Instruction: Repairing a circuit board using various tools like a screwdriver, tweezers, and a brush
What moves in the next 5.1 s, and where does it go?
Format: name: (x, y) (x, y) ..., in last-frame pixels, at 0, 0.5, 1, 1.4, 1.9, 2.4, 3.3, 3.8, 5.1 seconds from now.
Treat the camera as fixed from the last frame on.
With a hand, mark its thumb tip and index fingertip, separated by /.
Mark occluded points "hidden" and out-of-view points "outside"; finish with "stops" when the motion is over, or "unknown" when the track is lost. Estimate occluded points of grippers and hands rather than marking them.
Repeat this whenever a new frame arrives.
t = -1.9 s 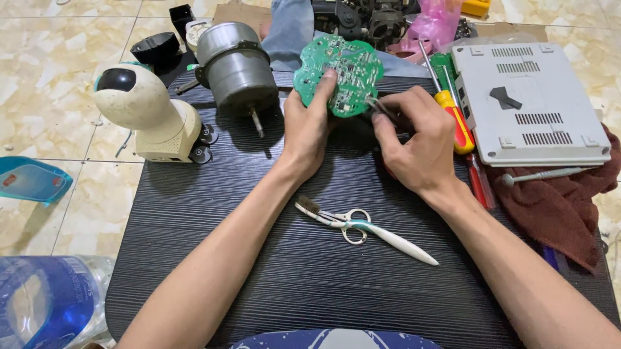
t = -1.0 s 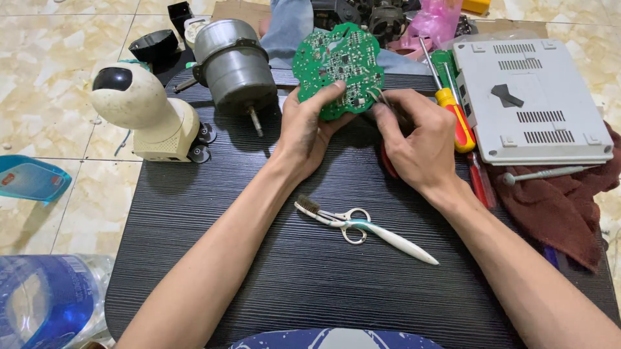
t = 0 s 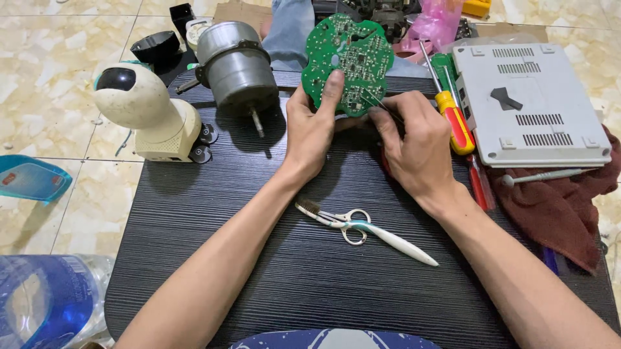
left hand: (336, 72)/(341, 79) (371, 107)/(354, 86) (366, 106)/(360, 98) (367, 104)/(360, 105) (371, 107)/(361, 110) (372, 107)/(359, 112) (370, 105)/(358, 110) (367, 104)/(360, 94) (362, 95)/(343, 85)

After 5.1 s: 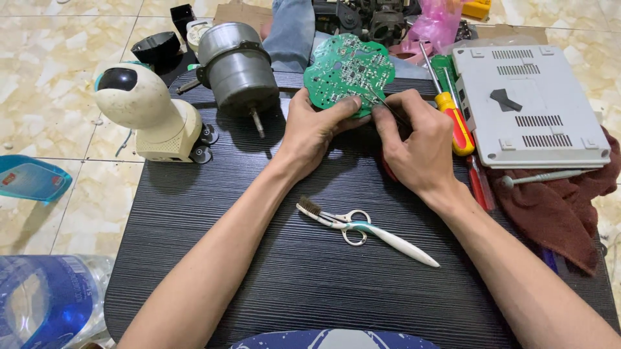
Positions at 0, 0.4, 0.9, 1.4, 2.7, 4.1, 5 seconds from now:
left hand: (362, 95)/(343, 86) (357, 95)/(342, 87) (347, 83)/(343, 84) (356, 87)/(351, 83) (359, 89)/(352, 88) (360, 85)/(362, 82) (363, 84)/(365, 84)

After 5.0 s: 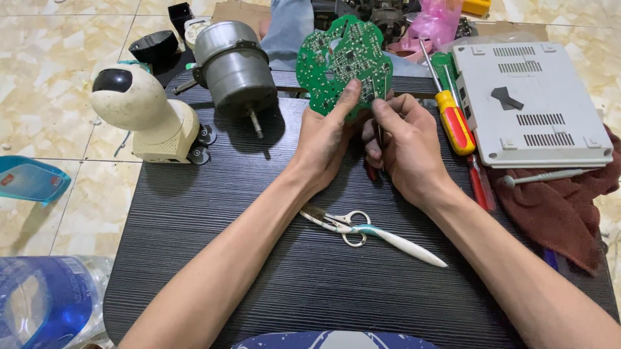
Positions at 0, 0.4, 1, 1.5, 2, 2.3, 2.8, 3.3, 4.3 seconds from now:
left hand: (360, 85)/(363, 85) (353, 82)/(359, 85) (351, 82)/(352, 87) (349, 79)/(349, 82) (354, 84)/(355, 81) (352, 84)/(350, 85) stops

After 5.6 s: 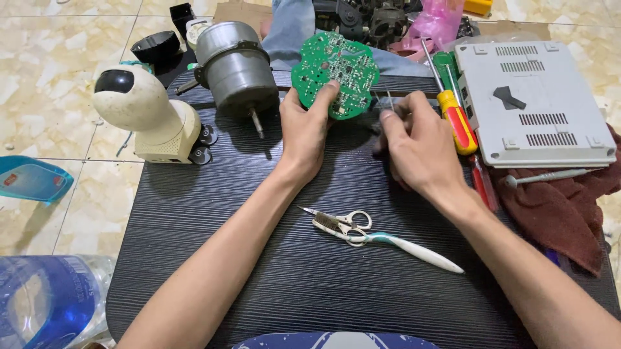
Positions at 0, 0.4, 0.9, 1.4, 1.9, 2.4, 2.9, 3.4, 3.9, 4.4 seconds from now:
green circuit board: (336, 75) (343, 83) (343, 72) (344, 80) (345, 76) (350, 84) (355, 85) (353, 92) (352, 86) (353, 97)
metal tweezers: (388, 107) (403, 101) (401, 100) (388, 105) (384, 106) (394, 103) (410, 93) (404, 99) (396, 105) (406, 97)
left hand: (338, 79)/(328, 81) (348, 81)/(329, 74) (338, 70)/(328, 72) (345, 75)/(326, 68) (354, 79)/(340, 77) (361, 93)/(331, 71) (362, 96)/(341, 79) (357, 90)/(343, 84) (363, 89)/(343, 77) (360, 97)/(337, 78)
right hand: (380, 117)/(386, 120) (402, 109)/(406, 110) (399, 107)/(406, 106) (383, 112)/(389, 106) (381, 115)/(384, 111) (392, 111)/(393, 107) (404, 102)/(406, 87) (393, 110)/(405, 84) (387, 115)/(394, 89) (396, 108)/(406, 84)

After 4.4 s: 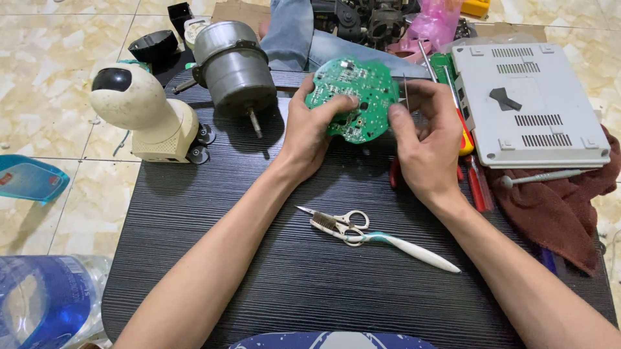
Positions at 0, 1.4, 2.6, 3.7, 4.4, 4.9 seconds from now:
green circuit board: (352, 98) (344, 75) (353, 71) (357, 72) (349, 69) (356, 76)
metal tweezers: (406, 99) (394, 98) (382, 106) stops
left hand: (359, 98)/(336, 79) (342, 72)/(332, 83) (373, 101)/(359, 84) (367, 109)/(361, 99) (364, 100)/(358, 93) (368, 102)/(358, 95)
right hand: (395, 109)/(405, 86) (392, 102)/(390, 92) (378, 116)/(382, 110) (381, 119)/(384, 119) (377, 112)/(379, 113) (377, 117)/(380, 111)

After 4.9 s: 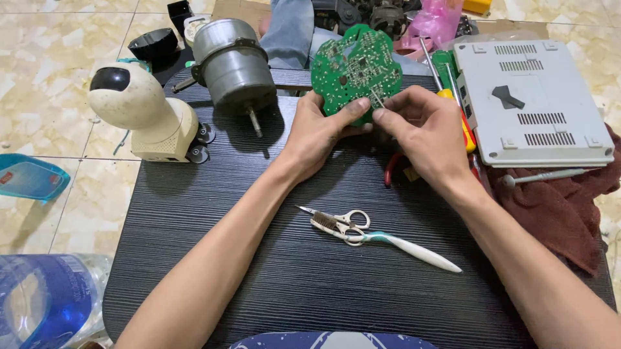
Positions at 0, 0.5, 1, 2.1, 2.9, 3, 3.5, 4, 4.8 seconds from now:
green circuit board: (356, 74) (359, 75) (364, 78) (358, 69) (360, 73) (361, 74) (363, 76) (366, 82) (345, 75)
left hand: (368, 99)/(358, 93) (369, 104)/(357, 104) (374, 107)/(365, 111) (368, 104)/(359, 105) (374, 105)/(362, 116) (376, 105)/(364, 118) (375, 108)/(367, 117) (377, 115)/(366, 121) (367, 99)/(360, 89)
right hand: (377, 115)/(380, 108) (384, 117)/(383, 108) (387, 118)/(386, 109) (383, 108)/(382, 109) (384, 111)/(384, 116) (382, 114)/(384, 116) (383, 111)/(387, 119) (382, 121)/(384, 122) (373, 114)/(373, 110)

